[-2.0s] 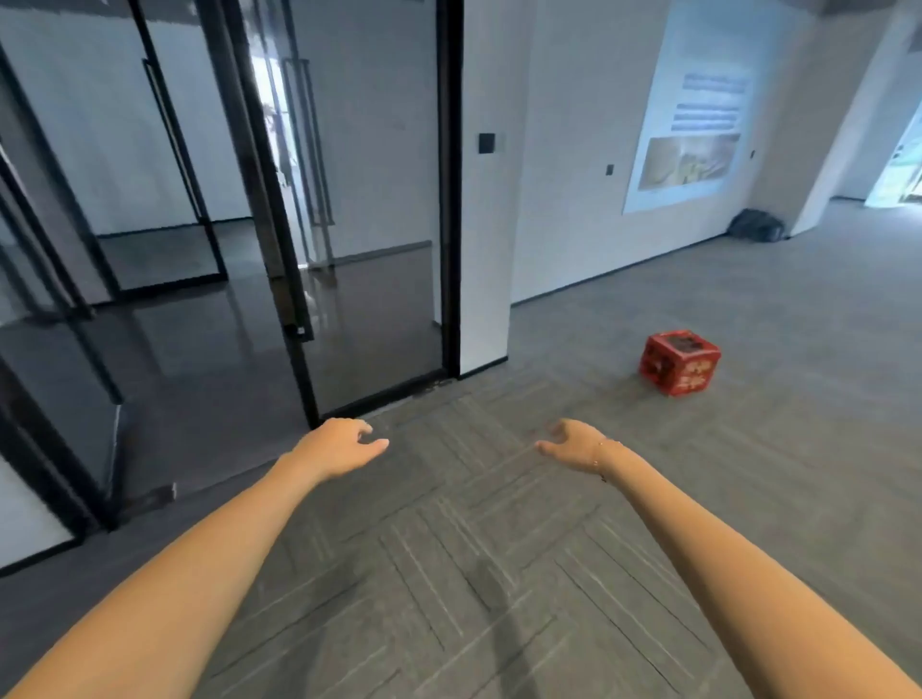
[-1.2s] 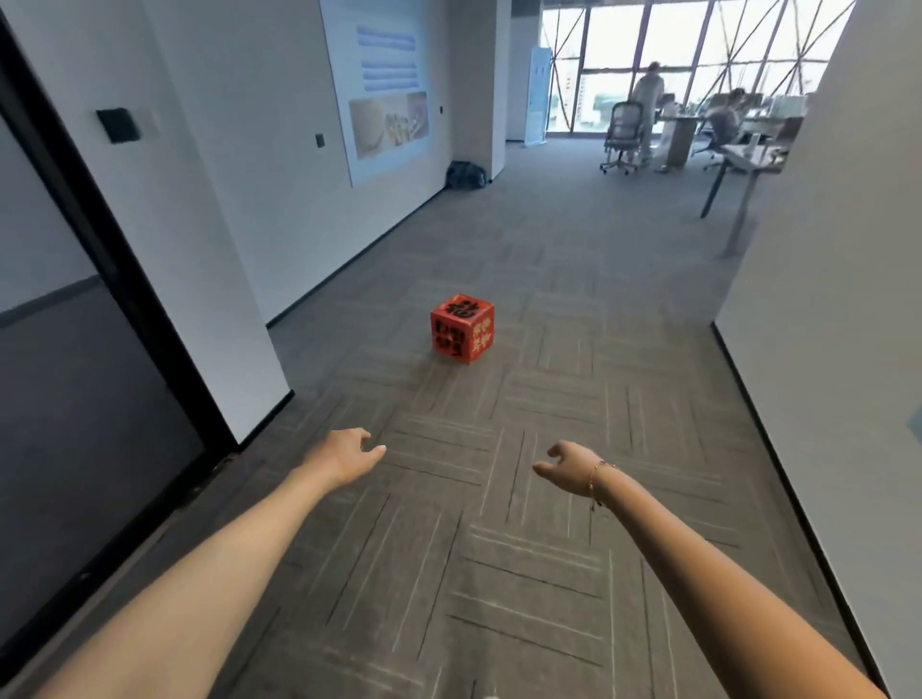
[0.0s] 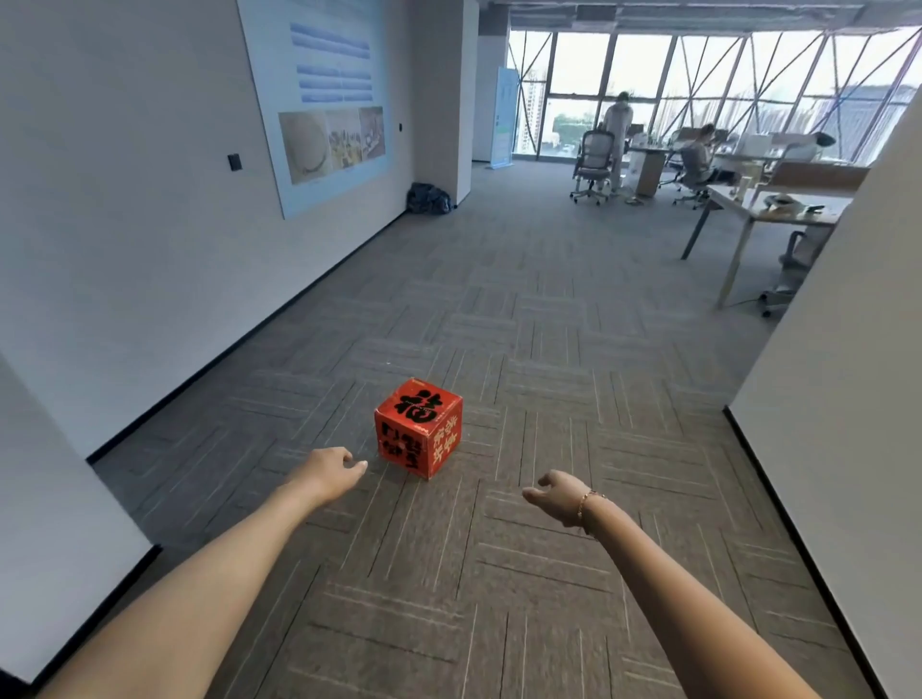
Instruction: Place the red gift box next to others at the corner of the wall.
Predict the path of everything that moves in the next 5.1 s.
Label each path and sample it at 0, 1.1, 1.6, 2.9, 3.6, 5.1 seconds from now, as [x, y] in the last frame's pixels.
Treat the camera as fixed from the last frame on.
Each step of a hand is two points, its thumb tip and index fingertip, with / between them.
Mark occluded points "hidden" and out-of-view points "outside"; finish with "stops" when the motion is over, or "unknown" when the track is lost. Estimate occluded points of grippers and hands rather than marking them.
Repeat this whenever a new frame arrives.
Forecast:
red gift box with black calligraphy: [419, 428] [419, 428] [419, 428] [424, 422] [486, 379] outside
left hand: [367, 460]/[350, 458] [376, 326]/[367, 333] [375, 318]/[368, 324] [404, 398]/[397, 396] [457, 348]/[453, 343] outside
right hand: [522, 487]/[542, 484] [449, 341]/[459, 348] [427, 339]/[439, 347] [442, 416]/[446, 417] [498, 372]/[501, 371] outside

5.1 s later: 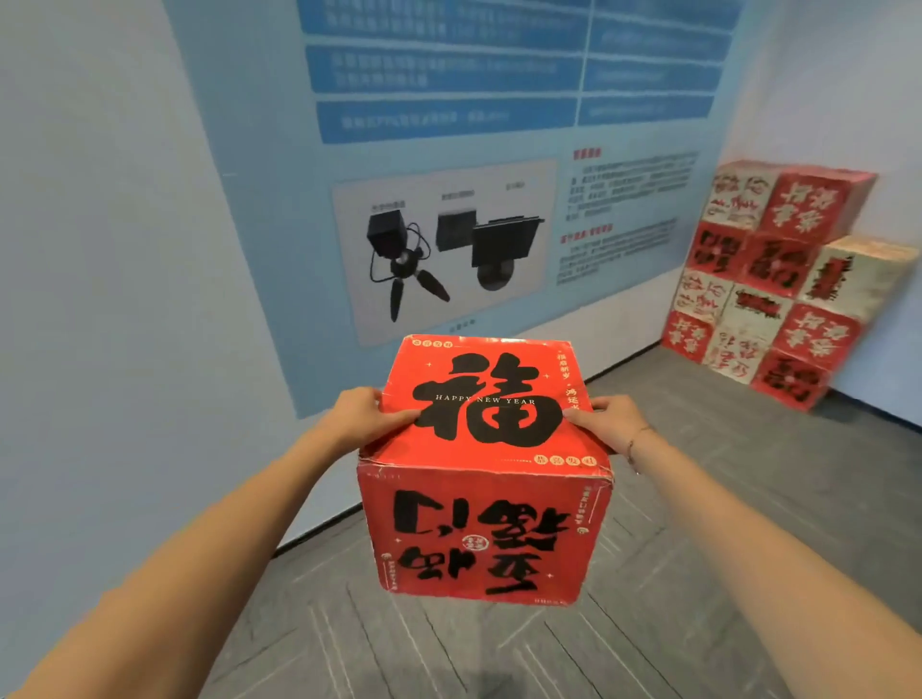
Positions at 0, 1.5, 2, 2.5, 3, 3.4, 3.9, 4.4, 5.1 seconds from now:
red gift box with black calligraphy: [484, 464] [832, 307] [875, 264] [898, 249] [907, 233] [907, 219] outside [911, 198] [901, 201]
left hand: [424, 408]/[397, 423] [811, 247]/[789, 253] [855, 213]/[838, 220] [881, 204]/[857, 211] [887, 195]/[866, 203] [897, 182]/[877, 189] [910, 169]/[892, 174] [893, 172]/[879, 175] [887, 176]/[872, 174]
right hand: [559, 411]/[568, 420] outside outside outside outside outside outside outside outside

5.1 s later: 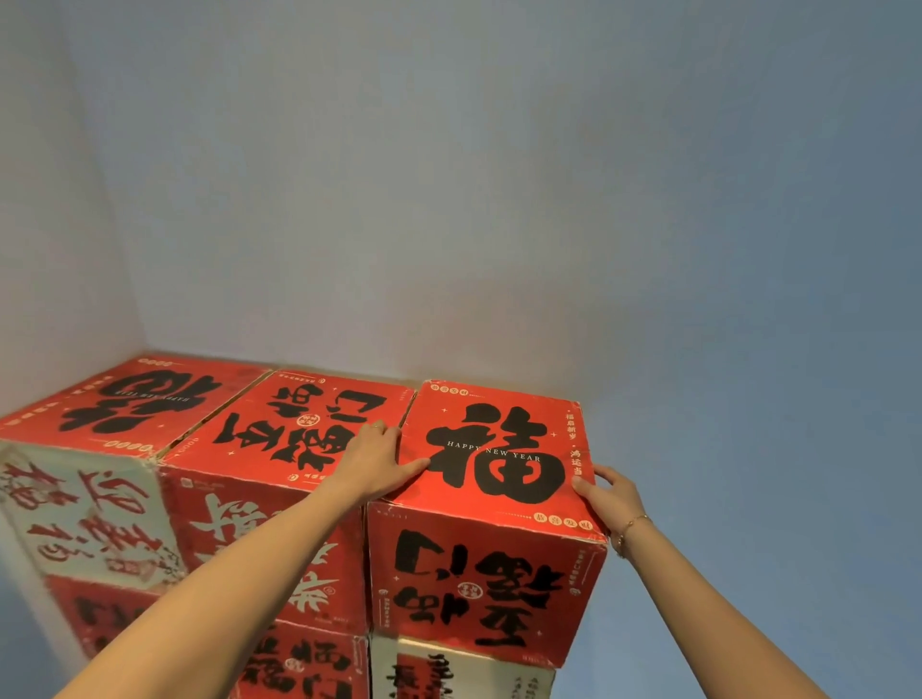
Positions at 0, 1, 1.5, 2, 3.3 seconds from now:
left hand: [429, 458]/[398, 436] [412, 459]/[385, 427] [411, 458]/[386, 425] [409, 457]/[385, 426] [382, 464]/[365, 448]
right hand: [571, 474]/[580, 467] [552, 471]/[565, 464] [550, 469]/[562, 462] [549, 471]/[562, 461] [545, 488]/[562, 481]

